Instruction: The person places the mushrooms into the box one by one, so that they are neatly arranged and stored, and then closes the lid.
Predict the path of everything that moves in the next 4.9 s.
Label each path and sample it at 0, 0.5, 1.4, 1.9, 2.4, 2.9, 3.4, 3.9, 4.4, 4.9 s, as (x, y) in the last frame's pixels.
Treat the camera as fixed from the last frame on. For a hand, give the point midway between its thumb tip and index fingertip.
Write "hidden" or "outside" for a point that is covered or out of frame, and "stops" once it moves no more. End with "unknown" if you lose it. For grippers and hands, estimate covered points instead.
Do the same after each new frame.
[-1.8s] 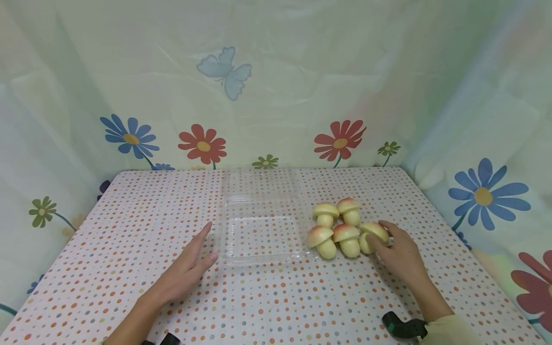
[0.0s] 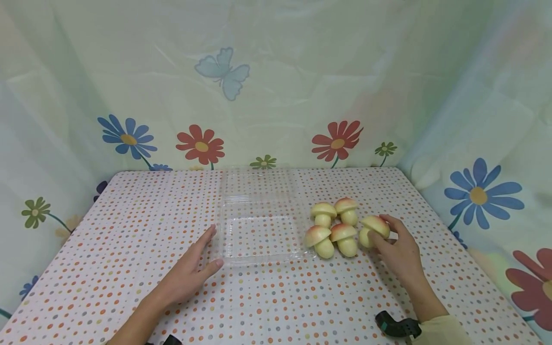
cream toy mushroom with red-tipped cap: (373, 231) (370, 227) (365, 219) (357, 214) (345, 210) (331, 206) (317, 203) (303, 204) (291, 204) (279, 206)
right hand: (388, 223) (386, 218) (382, 210) (373, 206) (359, 203) (344, 199) (329, 199) (314, 198) (301, 199) (288, 201)

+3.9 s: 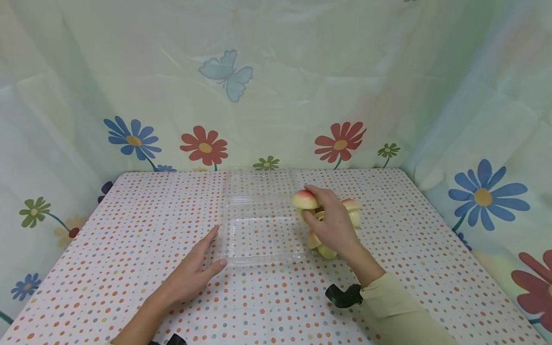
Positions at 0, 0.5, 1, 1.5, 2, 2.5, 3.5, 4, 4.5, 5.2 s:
cream toy mushroom with red-tipped cap: (305, 204) (293, 205) (281, 206) (272, 207) (260, 209) (246, 213) (238, 221) stops
right hand: (317, 199) (304, 200) (291, 202) (281, 203) (270, 206) (256, 210) (249, 216) stops

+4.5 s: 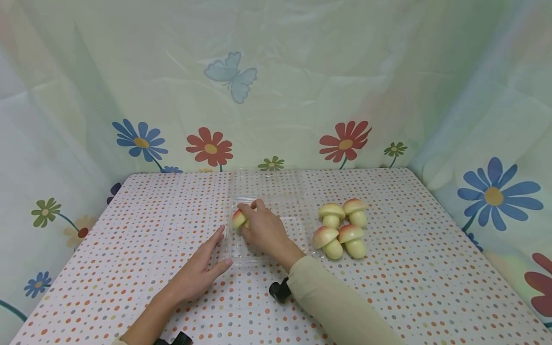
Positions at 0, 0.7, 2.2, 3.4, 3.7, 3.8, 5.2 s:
right hand: (252, 216) (254, 214) (268, 212) (313, 196) (332, 192) (336, 191) (365, 205)

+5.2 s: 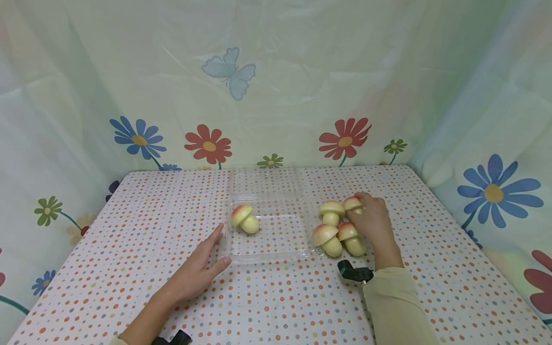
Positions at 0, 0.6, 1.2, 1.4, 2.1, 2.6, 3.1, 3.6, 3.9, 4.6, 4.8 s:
cream toy mushroom with red-tipped cap: (355, 208) (356, 208) (356, 207) (356, 205) (358, 198) (357, 191) (351, 190) (345, 189) (339, 189) (323, 189) (318, 190)
right hand: (365, 203) (370, 205) (370, 203) (371, 203) (373, 194) (372, 189) (365, 187) (358, 187) (353, 185) (337, 189) (332, 190)

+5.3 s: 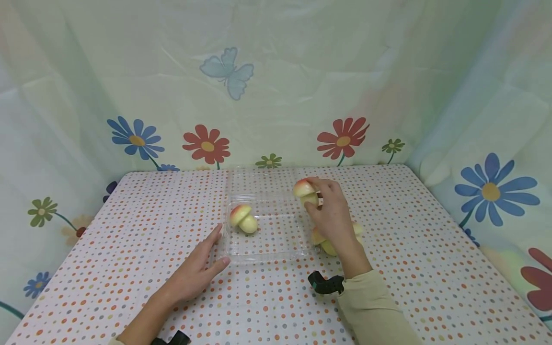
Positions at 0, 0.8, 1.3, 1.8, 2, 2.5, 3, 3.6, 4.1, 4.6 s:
cream toy mushroom with red-tipped cap: (306, 193) (294, 195) (283, 198) (273, 202) (271, 204) (267, 209) (265, 213) stops
right hand: (320, 191) (306, 194) (295, 196) (285, 201) (283, 203) (279, 206) (277, 210) (276, 214) (276, 212) (278, 210)

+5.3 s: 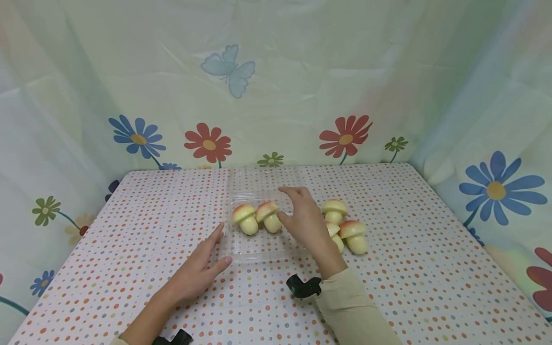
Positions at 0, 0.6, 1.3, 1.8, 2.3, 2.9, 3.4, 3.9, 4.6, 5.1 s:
right hand: (291, 200) (306, 192) (321, 187) (331, 186) (340, 187) (347, 192) (349, 197) (344, 203) stops

